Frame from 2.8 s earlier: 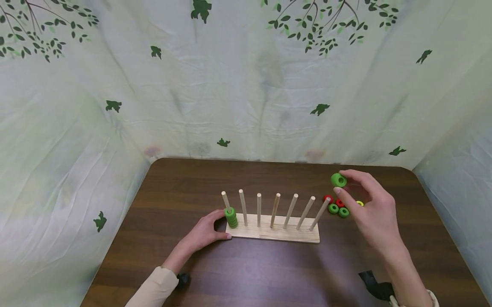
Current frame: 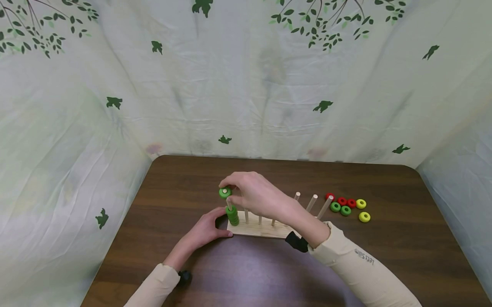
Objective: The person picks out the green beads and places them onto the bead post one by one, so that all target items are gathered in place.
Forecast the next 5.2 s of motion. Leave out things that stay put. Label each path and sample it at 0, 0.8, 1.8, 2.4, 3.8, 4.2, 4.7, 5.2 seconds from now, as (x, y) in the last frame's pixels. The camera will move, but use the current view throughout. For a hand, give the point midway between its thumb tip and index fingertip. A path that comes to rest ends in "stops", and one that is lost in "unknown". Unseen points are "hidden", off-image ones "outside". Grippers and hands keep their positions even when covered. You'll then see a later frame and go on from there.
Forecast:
green ring bead: (225, 193) (232, 205) stops
green ring bead: (345, 211) (345, 211) (345, 211) (345, 211) (343, 205) (343, 200) (343, 189) (340, 174)
right hand: (218, 195) (225, 208) (284, 239) (325, 223) (334, 205) (334, 200) (334, 188) (331, 174)

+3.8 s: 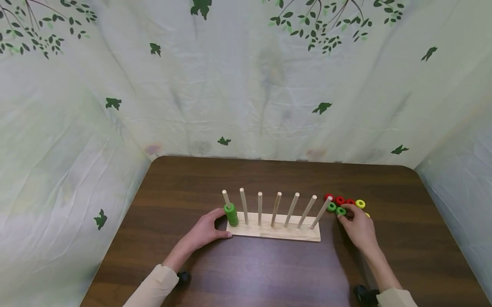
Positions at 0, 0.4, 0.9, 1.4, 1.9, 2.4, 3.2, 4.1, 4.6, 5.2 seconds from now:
green ring bead: (341, 211) (341, 207) (341, 196) (337, 181) (311, 169) (276, 173) (232, 181) (224, 193) (228, 204) (228, 204)
right hand: (333, 210) (332, 206) (332, 194) (328, 181) (304, 172) (268, 177) (225, 184) (217, 196) (221, 191) (239, 220)

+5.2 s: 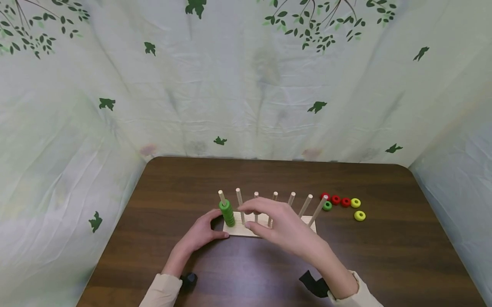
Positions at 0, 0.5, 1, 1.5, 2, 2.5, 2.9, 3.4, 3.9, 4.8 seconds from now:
green ring bead: (327, 206) (327, 206) (327, 206) (327, 206) (325, 209) (325, 213) (330, 217) (344, 204) (338, 182) (275, 168)
right hand: (235, 219) (272, 233) (314, 225) (324, 207) (317, 207) (317, 212) (321, 215) (334, 204) (328, 186) (267, 173)

